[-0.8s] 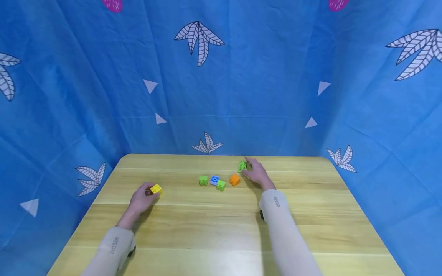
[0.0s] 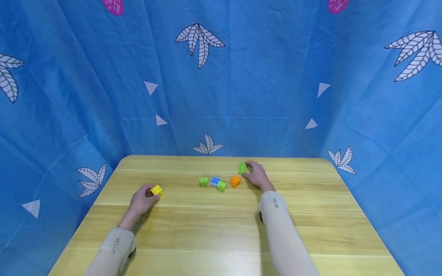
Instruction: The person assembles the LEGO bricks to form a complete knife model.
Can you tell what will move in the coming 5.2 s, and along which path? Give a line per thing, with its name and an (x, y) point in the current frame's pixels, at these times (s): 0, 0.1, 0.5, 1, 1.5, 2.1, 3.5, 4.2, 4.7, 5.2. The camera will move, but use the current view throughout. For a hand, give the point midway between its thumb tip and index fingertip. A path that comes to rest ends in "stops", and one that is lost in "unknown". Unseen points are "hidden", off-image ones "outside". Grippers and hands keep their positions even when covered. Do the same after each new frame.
yellow square brick: (157, 191) (157, 191) (157, 190) (162, 191) (188, 195) (222, 214) (229, 224) stops
left hand: (159, 191) (159, 191) (159, 191) (164, 190) (191, 194) (225, 214) (232, 226) (232, 225) (232, 218) (224, 207)

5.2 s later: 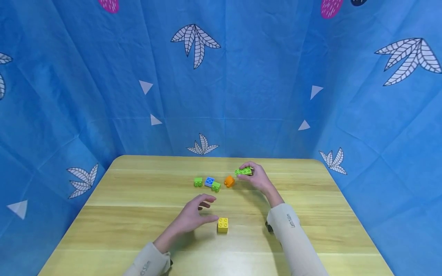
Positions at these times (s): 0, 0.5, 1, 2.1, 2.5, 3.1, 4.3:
long green brick: (244, 172) (236, 172) (225, 180) (221, 195) (223, 208) (223, 219) (223, 221)
left hand: (218, 207) (214, 198) (217, 186) (217, 196) (218, 209) (219, 220) (219, 221)
right hand: (240, 172) (235, 171) (227, 179) (227, 193) (228, 207) (228, 218) (228, 220)

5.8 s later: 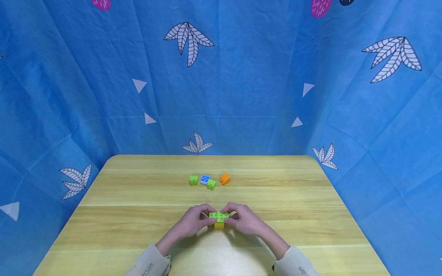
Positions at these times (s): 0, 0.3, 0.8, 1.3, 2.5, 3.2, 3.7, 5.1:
left hand: (219, 217) (219, 217) (219, 216) (218, 216) (219, 215) (219, 212) (219, 211) (208, 177)

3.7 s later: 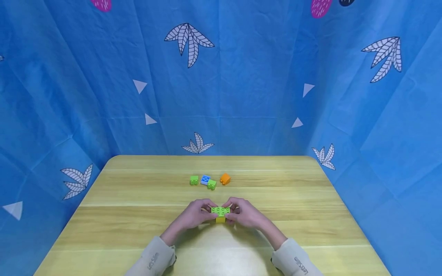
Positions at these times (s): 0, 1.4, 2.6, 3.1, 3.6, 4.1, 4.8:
light blue square brick: (205, 180) (206, 180) (206, 182) (208, 180) (208, 183) (212, 191) (205, 200)
left hand: (219, 211) (208, 177) (209, 181) (211, 180) (211, 182) (214, 190) (210, 195)

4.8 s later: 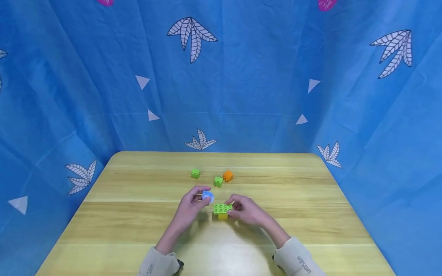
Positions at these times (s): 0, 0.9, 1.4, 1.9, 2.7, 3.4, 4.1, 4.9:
light blue square brick: (208, 197) (215, 201) (219, 203) (222, 206) stops
left hand: (213, 192) (220, 200) (224, 202) (226, 206) stops

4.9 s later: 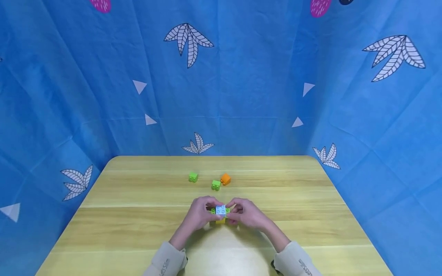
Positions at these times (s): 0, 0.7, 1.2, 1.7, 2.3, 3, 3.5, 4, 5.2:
small green brick: (193, 177) (193, 177) (193, 177) (193, 176) (192, 176) (193, 172) (203, 177) (207, 191) (215, 206)
left hand: (225, 211) (221, 206) (190, 171) (196, 173) (198, 176) (199, 170) (208, 175) (212, 191) (222, 205)

